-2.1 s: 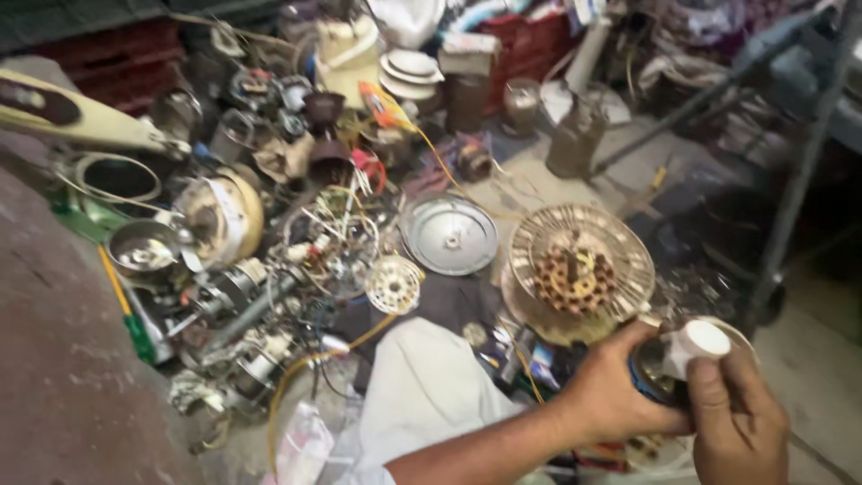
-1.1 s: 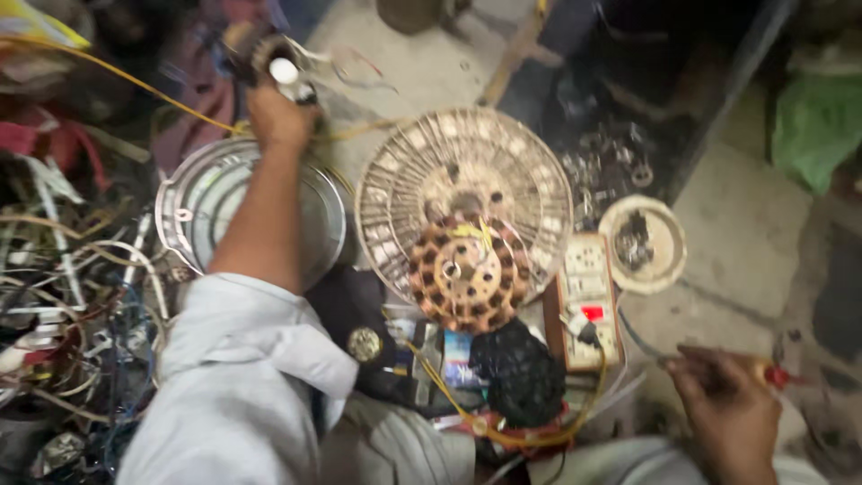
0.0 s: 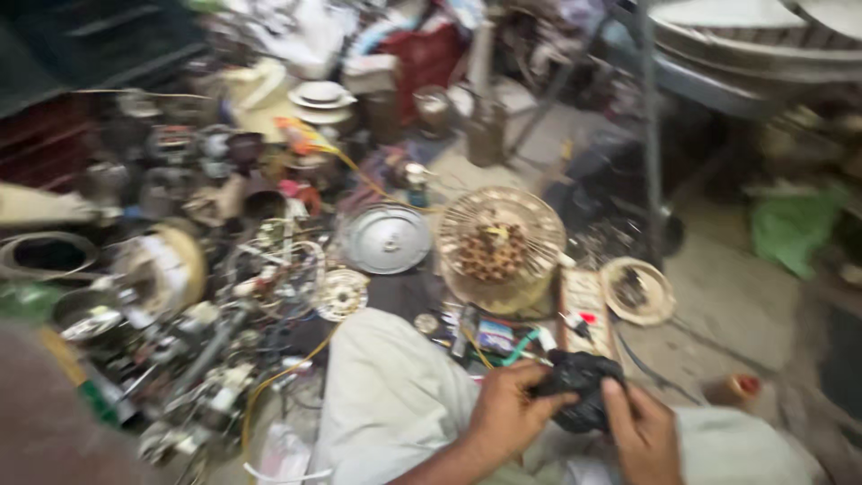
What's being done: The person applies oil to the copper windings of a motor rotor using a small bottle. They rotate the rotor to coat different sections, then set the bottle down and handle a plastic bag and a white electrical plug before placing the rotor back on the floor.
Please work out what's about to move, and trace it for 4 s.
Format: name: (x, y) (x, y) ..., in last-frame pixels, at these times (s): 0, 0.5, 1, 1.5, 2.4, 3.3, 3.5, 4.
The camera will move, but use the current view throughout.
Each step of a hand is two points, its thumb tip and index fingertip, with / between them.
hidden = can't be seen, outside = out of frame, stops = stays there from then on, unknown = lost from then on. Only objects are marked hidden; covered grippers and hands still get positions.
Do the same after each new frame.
copper-wound motor rotor: (492, 251) (492, 251) (492, 251) (490, 242) (532, 230) (591, 307) (585, 316) (595, 340)
left hand: (573, 402)/(554, 388) (511, 380)/(509, 359) (467, 236)/(459, 213) (476, 217)/(468, 202) (566, 168)/(561, 155) (560, 304)/(565, 296) (550, 293)/(553, 288) (565, 268)/(569, 284)
right hand: (612, 391)/(601, 390) (739, 397)/(763, 386) (740, 395)/(758, 388) (599, 342)/(604, 324) (619, 339)/(632, 316) (575, 335)/(640, 285) (565, 339)/(646, 287) (613, 362)/(644, 302)

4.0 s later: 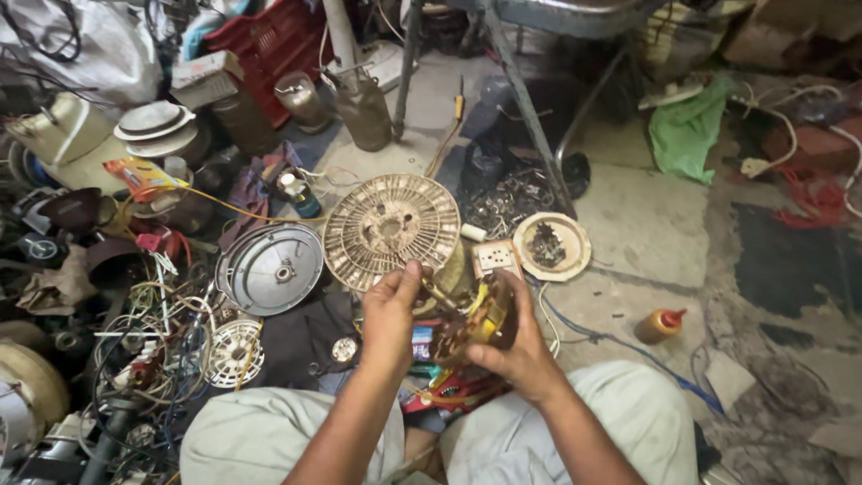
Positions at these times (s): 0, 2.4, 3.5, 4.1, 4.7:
copper-wound motor rotor: (478, 321) hidden (625, 247) stops
round silver motor cover: (276, 269) (276, 261) (341, 247) (274, 259) (216, 240)
left hand: (415, 263)/(430, 275) (214, 294)/(184, 282) (309, 290)/(305, 249) (223, 297)/(235, 288) (220, 289)/(221, 277)
right hand: (473, 348)/(502, 268) (516, 245)/(527, 223) (522, 292)/(518, 296) (563, 300)/(570, 299) (421, 363)/(419, 346)

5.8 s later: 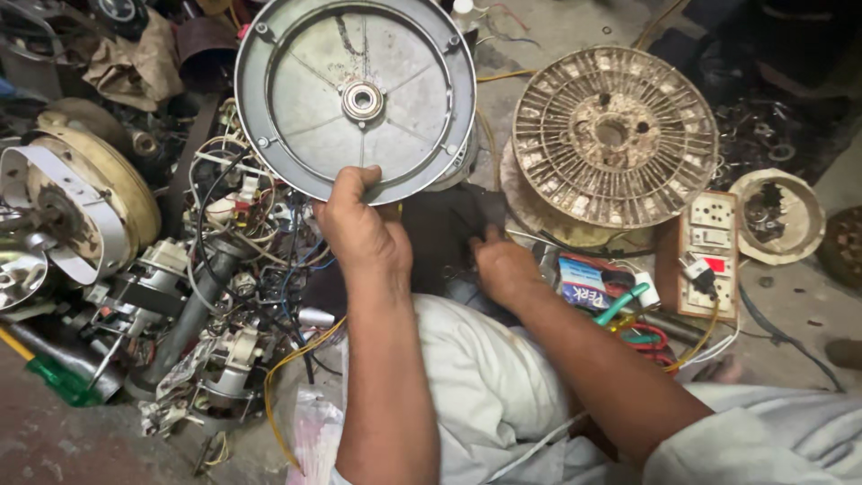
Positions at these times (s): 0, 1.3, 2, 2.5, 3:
round silver motor cover: (357, 94) (558, 132) stops
small round brass-colored disc: hidden (705, 317) (712, 331) (701, 336) (690, 341)
left hand: (368, 171)/(350, 144) (598, 271)/(598, 255) (678, 336)/(693, 297) (698, 383)/(721, 337) (664, 352)/(676, 319)
right hand: (484, 267)/(474, 244) (729, 318)/(717, 295) (704, 326)/(725, 297) (696, 344)/(690, 317) (768, 347)/(796, 304)

